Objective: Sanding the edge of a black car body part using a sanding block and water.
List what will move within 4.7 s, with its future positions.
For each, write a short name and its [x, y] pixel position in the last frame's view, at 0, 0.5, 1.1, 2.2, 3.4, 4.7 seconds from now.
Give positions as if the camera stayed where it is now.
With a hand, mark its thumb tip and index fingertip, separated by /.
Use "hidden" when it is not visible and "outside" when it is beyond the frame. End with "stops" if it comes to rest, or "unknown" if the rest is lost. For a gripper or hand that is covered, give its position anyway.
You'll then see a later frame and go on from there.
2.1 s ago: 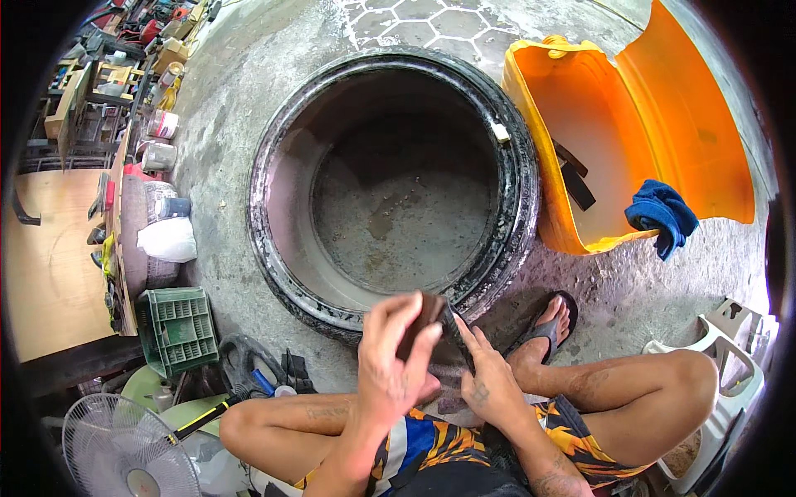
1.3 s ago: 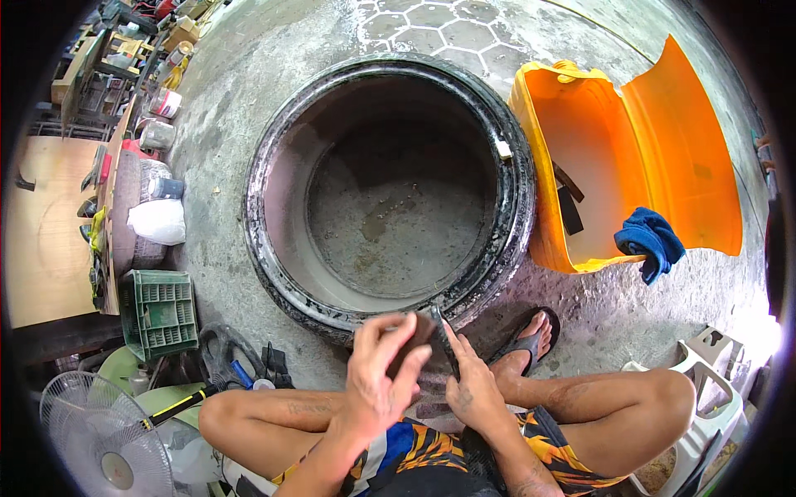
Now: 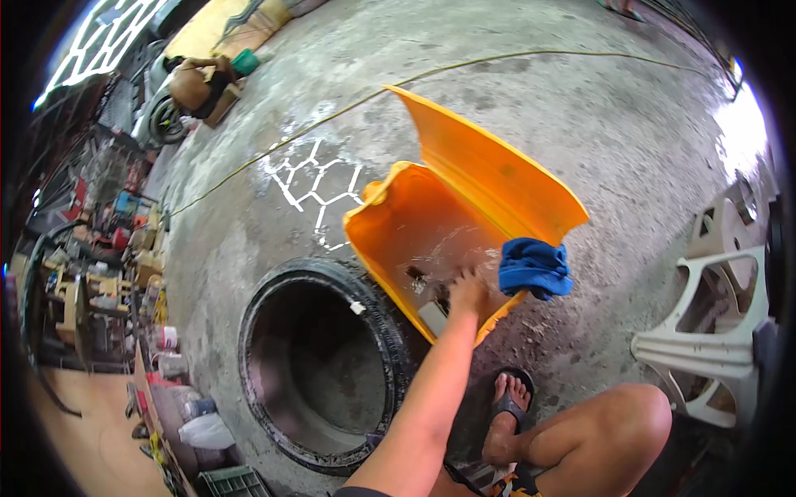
sanding block wrapped in dark sandpaper: [390, 394] [408, 374] [387, 438] [379, 439] [389, 444] [380, 449]
long black car body part: [411, 473] outside outside outside outside [405, 461]
left hand: [480, 284]/[473, 265] [404, 371]/[405, 344] [378, 436]/[391, 421] [361, 439]/[358, 417] [354, 442]/[384, 426] [397, 448]/[376, 431]
right hand: [381, 481]/[389, 443] [447, 401]/[435, 396] [408, 439]/[411, 420] [398, 440]/[402, 434] [403, 434]/[404, 437] [441, 459]/[423, 426]

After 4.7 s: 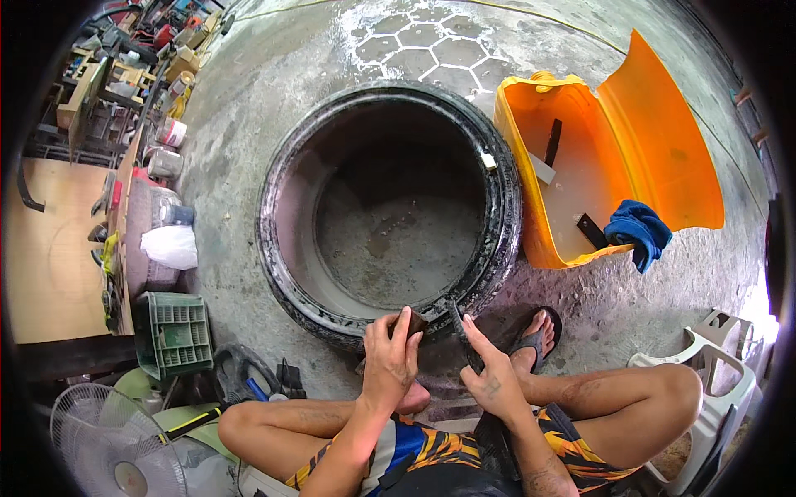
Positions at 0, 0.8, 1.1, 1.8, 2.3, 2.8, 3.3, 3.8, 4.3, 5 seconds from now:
sanding block wrapped in dark sandpaper: [400, 333] [420, 339] [430, 335] [434, 320] [429, 316] [430, 321] [427, 320] [432, 318] [433, 306] [438, 312]
long black car body part: [474, 360] [468, 358] [465, 363] [467, 359] [469, 358] [465, 361] [458, 359] stops
left hand: [421, 338]/[407, 308] [443, 348]/[448, 314] [449, 347]/[455, 317] [444, 325]/[444, 295] [442, 324]/[440, 296] [442, 325]/[437, 300] [437, 325]/[434, 300] [440, 323]/[439, 298] [441, 311]/[440, 288] [446, 320]/[448, 296]

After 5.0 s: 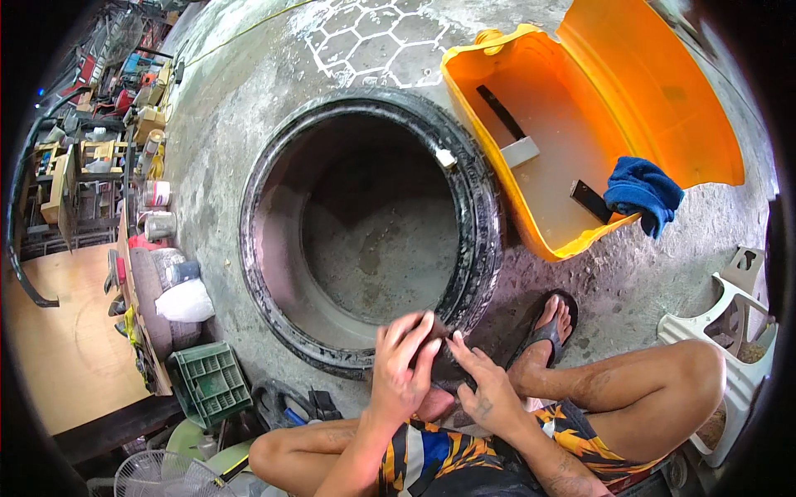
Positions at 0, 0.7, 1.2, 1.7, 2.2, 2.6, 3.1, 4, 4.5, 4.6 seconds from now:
sanding block wrapped in dark sandpaper: [424, 338] [423, 352] [419, 340] [406, 343] [416, 351] [413, 338] [424, 347] [413, 340] [425, 344] [425, 359]
left hand: [435, 344]/[432, 318] [429, 355]/[429, 331] [429, 341]/[421, 319] [417, 345]/[408, 323] [424, 349]/[417, 326] [422, 341]/[415, 320] [432, 351]/[424, 330] [420, 339]/[412, 320] [440, 347]/[433, 325] [436, 359]/[427, 337]

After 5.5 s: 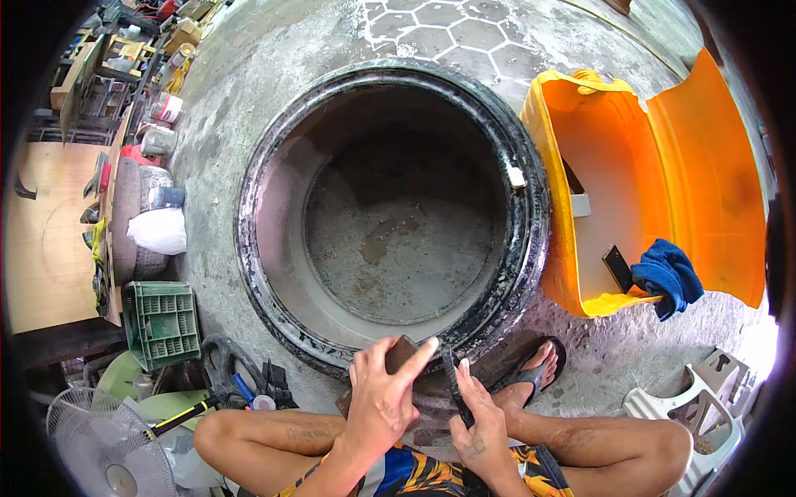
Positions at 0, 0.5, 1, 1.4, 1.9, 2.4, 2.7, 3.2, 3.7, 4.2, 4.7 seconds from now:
sanding block wrapped in dark sandpaper: [396, 363] [398, 366] [423, 366] [418, 401] [429, 396] [441, 377] [445, 377] [427, 388] [429, 376] [410, 391] [434, 378]
long black car body part: [461, 404] [462, 404] [458, 409] [457, 406] [455, 404] [463, 403] [460, 404] [459, 401] [449, 400] stops
left hand: [412, 380]/[429, 342] [410, 375]/[415, 333] [432, 368]/[429, 340] [431, 407]/[429, 378] [441, 401]/[438, 375] [450, 389]/[452, 360] [456, 385]/[458, 355] [439, 394]/[436, 366] [435, 384]/[440, 360] [428, 391]/[421, 364] [448, 380]/[451, 359]

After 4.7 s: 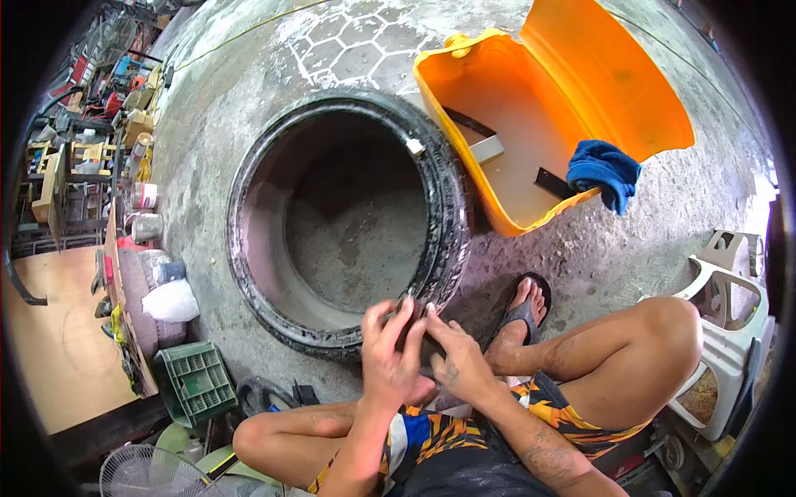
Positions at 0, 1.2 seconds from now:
sanding block wrapped in dark sandpaper: [403, 324] [394, 287]
left hand: [417, 324]/[410, 304] [407, 293]/[404, 257]

